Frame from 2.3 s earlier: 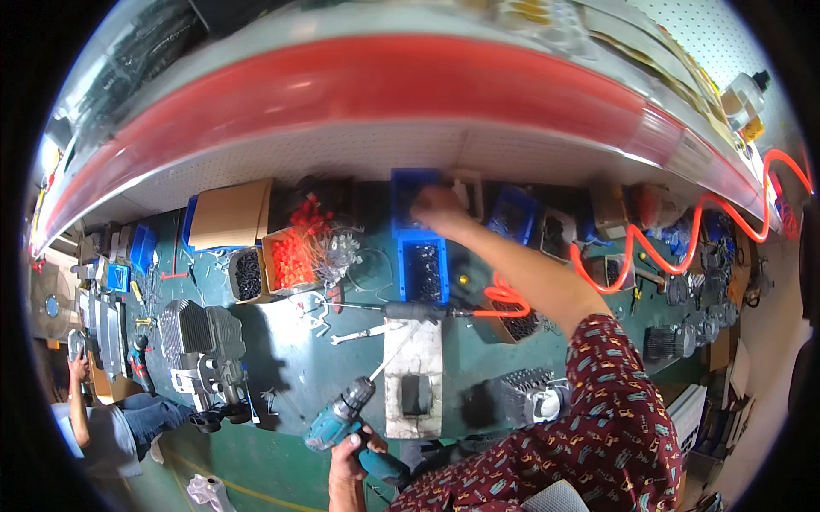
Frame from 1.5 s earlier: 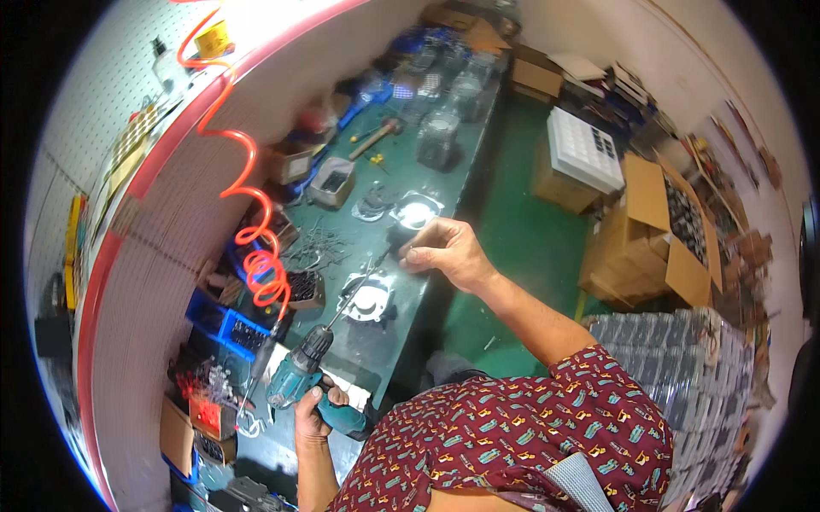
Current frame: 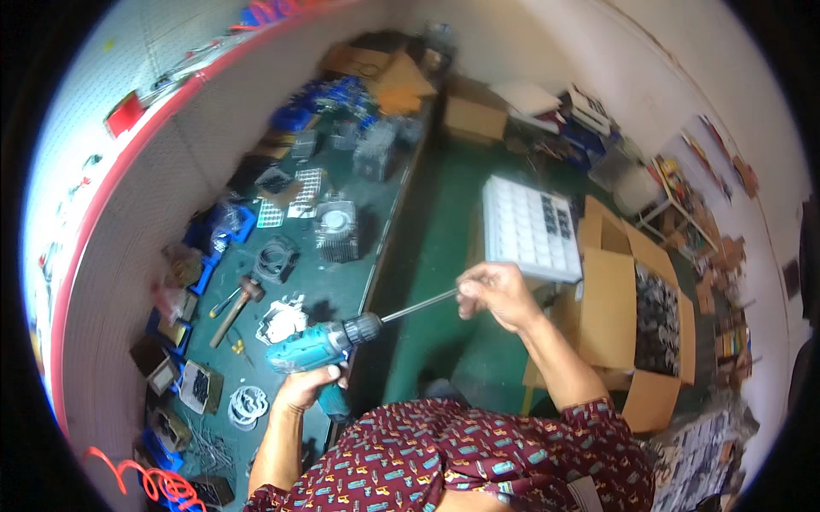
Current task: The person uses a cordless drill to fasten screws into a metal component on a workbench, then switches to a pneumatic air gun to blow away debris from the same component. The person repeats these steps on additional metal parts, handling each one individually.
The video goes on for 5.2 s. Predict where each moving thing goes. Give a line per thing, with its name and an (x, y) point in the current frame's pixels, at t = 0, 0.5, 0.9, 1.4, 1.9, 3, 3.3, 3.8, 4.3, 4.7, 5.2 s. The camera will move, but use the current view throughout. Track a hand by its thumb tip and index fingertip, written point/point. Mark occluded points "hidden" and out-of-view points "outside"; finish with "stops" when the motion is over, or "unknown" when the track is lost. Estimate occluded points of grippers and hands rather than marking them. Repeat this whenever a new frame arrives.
teal cordless drill: (315, 348) (386, 225) (375, 187) (350, 195) (352, 160) (356, 135) (358, 135) (361, 128) (341, 156) (344, 169) (343, 167)
finned metal engine cylinder: (373, 152) (373, 152) (373, 152) (373, 152) (373, 152) (376, 154) (377, 154) (376, 155) (383, 145) (385, 134) (323, 236)
small black screw: (459, 291) (493, 168) (467, 133) (420, 140) hidden hidden hidden hidden hidden hidden hidden
left hand: (337, 371)/(340, 356) (398, 242)/(401, 242) (393, 194)/(393, 199) (370, 195)/(363, 199) (374, 157)/(361, 159) (370, 133)/(354, 134) (373, 136)/(363, 134) (377, 127)/(363, 130) (342, 168)/(333, 164) (343, 172)/(339, 169) (355, 214)/(348, 212)
right hand: (467, 286)/(462, 285) (498, 170)/(488, 168) (469, 135)/(463, 134) (425, 137)/(416, 140) (378, 151)/(366, 152) (376, 155)/(363, 148) (377, 157)/(365, 147) (378, 158)/(366, 149) (385, 154)/(372, 145) (388, 150)/(374, 144) (388, 130)/(379, 117)

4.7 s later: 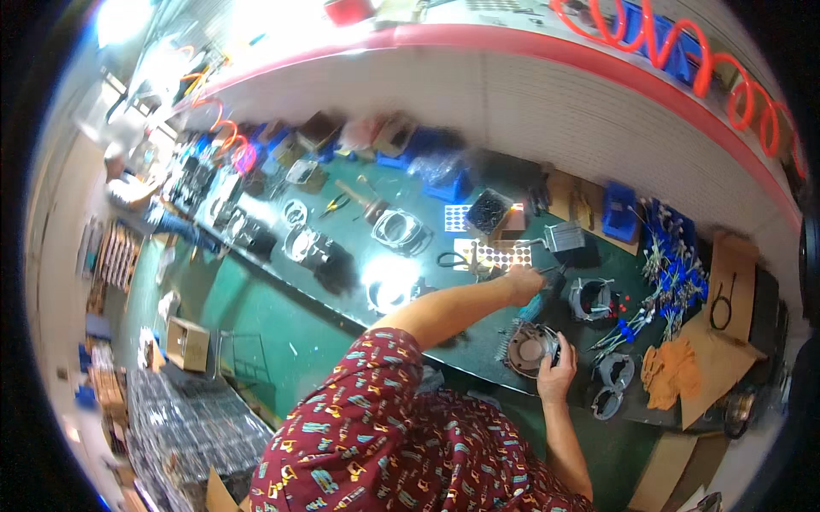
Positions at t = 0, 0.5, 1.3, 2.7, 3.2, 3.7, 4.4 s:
black pneumatic tool with orange coiled hose: hidden hidden hidden (252, 178) (212, 171) (175, 161) (196, 176)
finned metal engine cylinder: (529, 349) (311, 267) stops
left hand: (526, 295)/(536, 288) (393, 307)/(401, 298) (273, 375)/(274, 377) (250, 178)/(255, 173) (206, 180)/(213, 171) (179, 166)/(184, 157) (203, 178)/(202, 172)
right hand: (550, 355)/(561, 334) (582, 354)/(604, 337) (275, 248)/(275, 240) (216, 240)/(221, 239) (228, 217)/(237, 211) (237, 214)/(247, 207) (234, 212)/(242, 204)

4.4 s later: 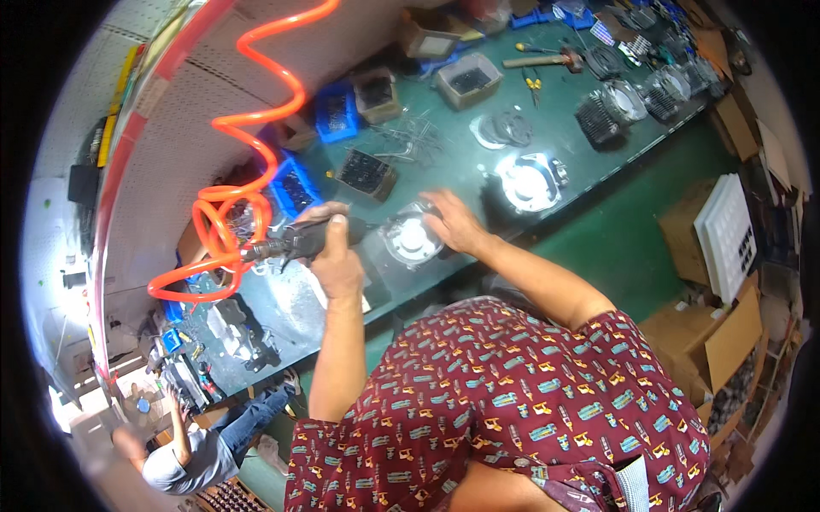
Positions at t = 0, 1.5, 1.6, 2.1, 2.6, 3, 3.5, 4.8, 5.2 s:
black pneumatic tool with orange coiled hose: (311, 238) (341, 202) (343, 199) (340, 208) (341, 201) (343, 201) (341, 292) (346, 294) (326, 299)
left hand: (341, 218)/(322, 210) (382, 194)/(374, 181) (384, 194)/(375, 183) (382, 200)/(371, 184) (383, 197)/(372, 188) (385, 197)/(375, 185) (373, 274)/(355, 261) (377, 273)/(360, 261) (351, 273)/(335, 264)

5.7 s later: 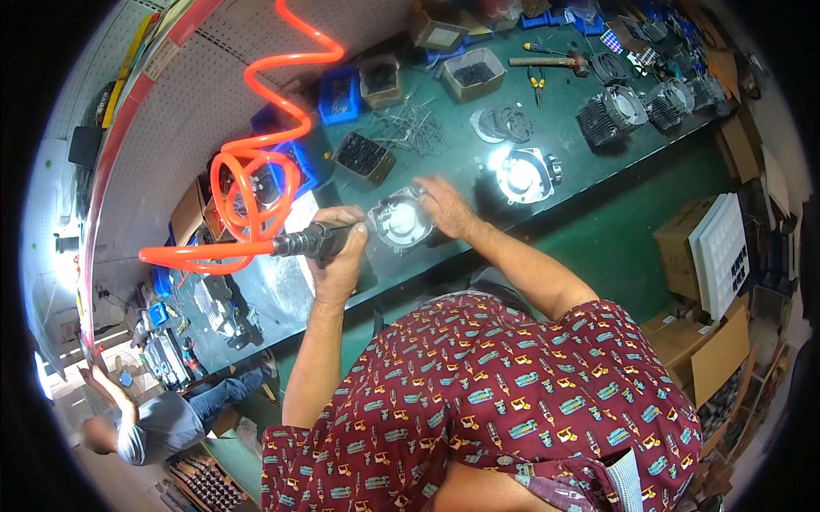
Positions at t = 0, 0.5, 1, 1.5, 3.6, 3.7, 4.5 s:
black pneumatic tool with orange coiled hose: (322, 241) (325, 246) (347, 238) (397, 203) (465, 168) (468, 167) (505, 176)
left hand: (363, 229)/(350, 218) (367, 225)/(350, 208) (384, 222)/(370, 207) (429, 211)/(428, 189) (498, 160)/(488, 150) (501, 160)/(492, 150) (537, 170)/(527, 153)
right hand: (426, 198)/(419, 179) (424, 195)/(418, 178) (425, 194)/(418, 179) (420, 197)/(413, 182) (530, 174)/(522, 154) (530, 174)/(522, 154) (536, 164)/(526, 150)

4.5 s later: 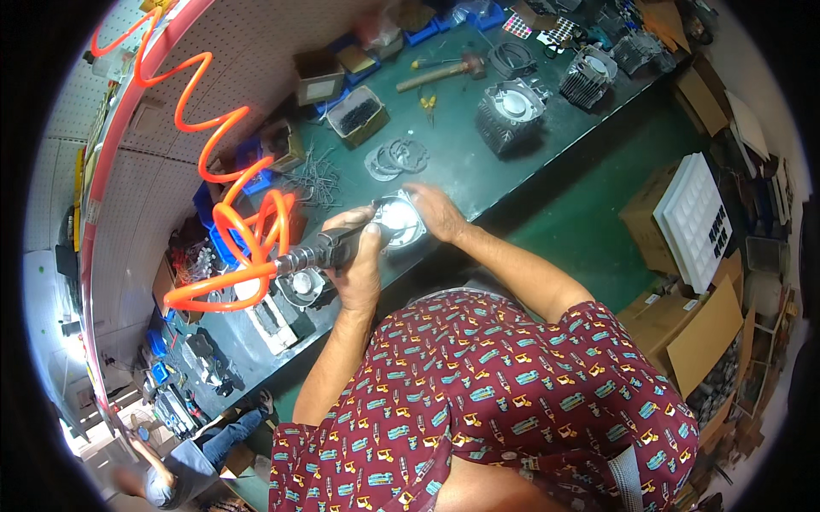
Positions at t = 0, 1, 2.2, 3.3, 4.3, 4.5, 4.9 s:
black pneumatic tool with orange coiled hose: (336, 248) (383, 213) (321, 180) (320, 279) (348, 271) (349, 272) (279, 291)
left hand: (371, 229)/(356, 217) (418, 217)/(409, 204) (357, 174)/(349, 160) (352, 259)/(335, 247) (385, 251)/(372, 243) (384, 254)/(370, 241) (312, 255)/(287, 244)
right hand: (416, 199)/(408, 186) (409, 199)/(402, 187) (412, 202)/(402, 188) (414, 202)/(403, 188) (411, 205)/(402, 189) (410, 205)/(400, 189) (432, 183)/(424, 171)

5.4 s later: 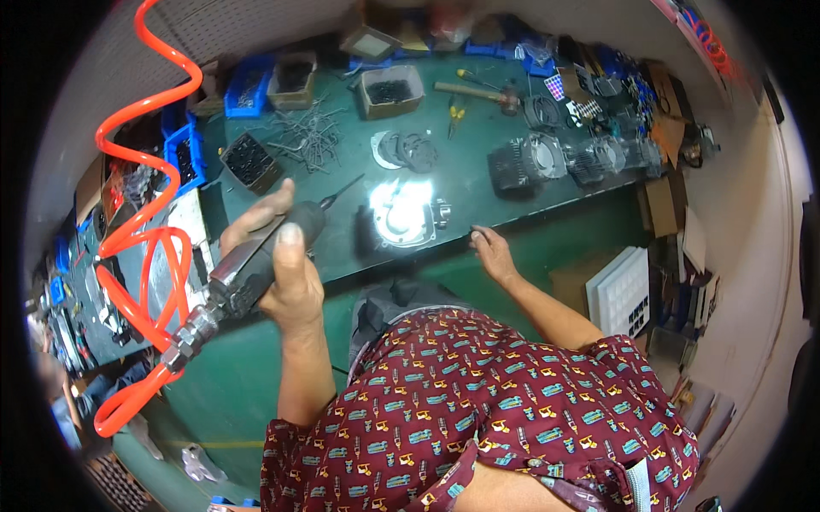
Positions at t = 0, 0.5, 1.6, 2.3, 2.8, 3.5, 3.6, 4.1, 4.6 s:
black pneumatic tool with orange coiled hose: (256, 266) (293, 221) (560, 132) (558, 126) (553, 121) (576, 143) (577, 143) (596, 133) (594, 133)
left hand: (287, 231)/(264, 207) (327, 183)/(298, 159) (569, 129)/(559, 111) (568, 138)/(571, 121) (564, 138)/(567, 124) (588, 151)/(585, 136) (588, 151)/(586, 135) (600, 154)/(600, 139) (597, 156)/(595, 145)
right hand: (476, 234)/(472, 228) (481, 245)/(477, 239) (550, 163)/(559, 150) (544, 158)/(545, 143) (541, 157)/(542, 142) (550, 150)/(538, 141) (551, 150)/(538, 141) (541, 148)/(532, 139) (544, 149)/(535, 140)

